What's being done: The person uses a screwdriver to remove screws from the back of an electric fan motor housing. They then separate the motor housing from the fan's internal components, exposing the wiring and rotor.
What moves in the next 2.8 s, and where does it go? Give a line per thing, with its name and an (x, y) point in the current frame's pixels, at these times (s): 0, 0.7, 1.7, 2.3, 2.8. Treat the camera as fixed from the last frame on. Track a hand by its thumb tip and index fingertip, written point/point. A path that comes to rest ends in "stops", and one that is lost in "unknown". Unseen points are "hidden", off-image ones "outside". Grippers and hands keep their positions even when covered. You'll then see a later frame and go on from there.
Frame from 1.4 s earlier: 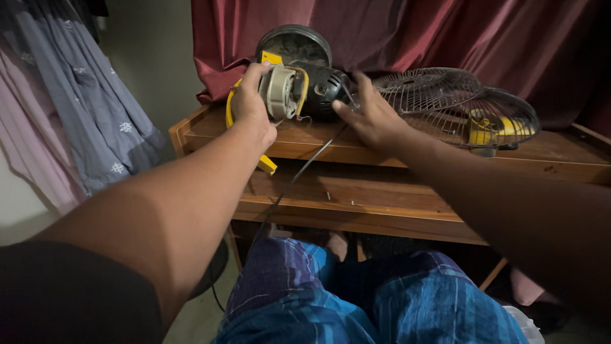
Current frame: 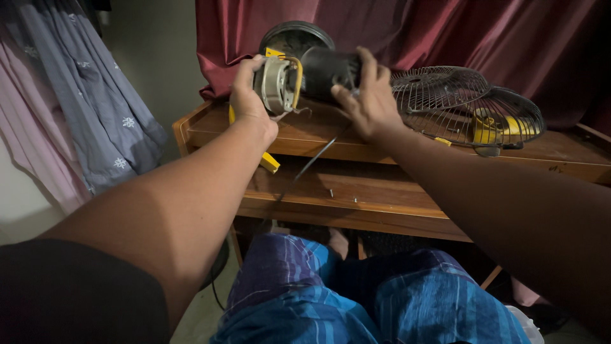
silver fan motor: (278, 86) (321, 104) (272, 83) (259, 68) (261, 72)
black motor housing: (329, 75) (338, 80) (352, 57) (317, 75) (317, 86)
left hand: (258, 57)/(267, 62) (332, 95)/(307, 77) (260, 56)/(262, 73) (230, 46)/(247, 48) (238, 44)/(253, 50)
right hand: (336, 88)/(365, 48) (354, 100)/(360, 67) (368, 63)/(395, 36) (323, 82)/(351, 52) (354, 105)/(361, 91)

